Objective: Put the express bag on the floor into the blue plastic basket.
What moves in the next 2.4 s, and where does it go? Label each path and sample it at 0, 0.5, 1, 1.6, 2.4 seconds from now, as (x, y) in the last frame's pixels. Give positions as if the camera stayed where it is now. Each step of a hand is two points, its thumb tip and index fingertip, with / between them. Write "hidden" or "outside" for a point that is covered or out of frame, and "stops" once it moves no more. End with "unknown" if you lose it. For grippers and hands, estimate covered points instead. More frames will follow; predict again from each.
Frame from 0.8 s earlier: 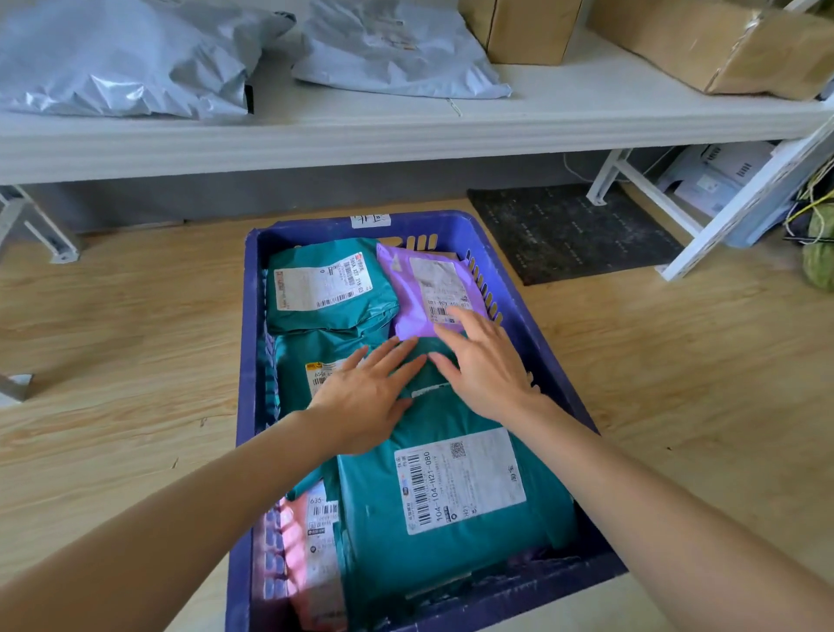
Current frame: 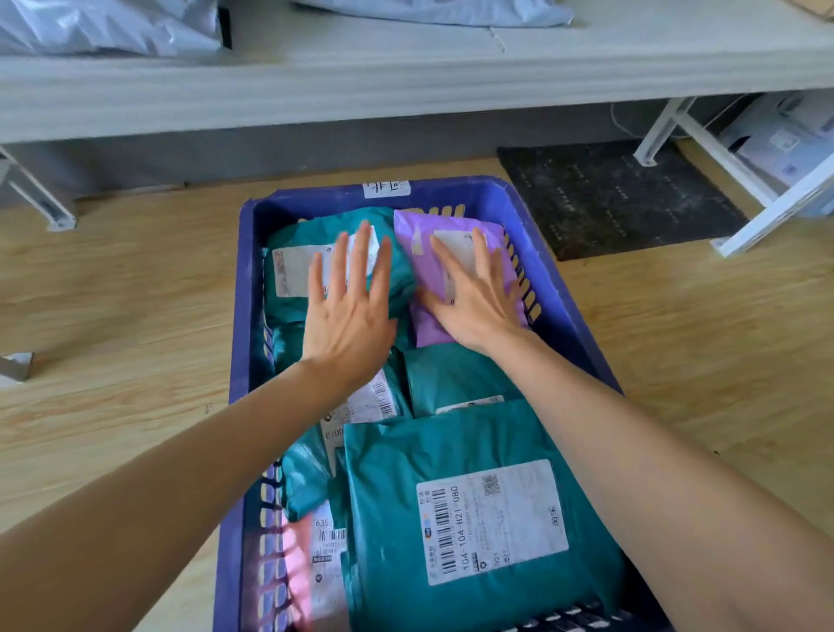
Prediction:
small teal express bag: (334, 267) (334, 271) (338, 289) stops
purple express bag: (456, 274) (456, 277) (454, 287) (459, 298) (459, 298)
large teal express bag: (480, 515) (480, 515) (480, 515) (480, 515) (441, 511)
left hand: (392, 314)/(379, 245) (377, 280)/(382, 252) (381, 326)/(391, 290) (401, 455)/(397, 377) (413, 439)/(398, 353)
right hand: (415, 289)/(432, 239) (413, 268)/(417, 238) (398, 312)/(412, 257) (400, 377)/(421, 322) (418, 419)/(419, 359)

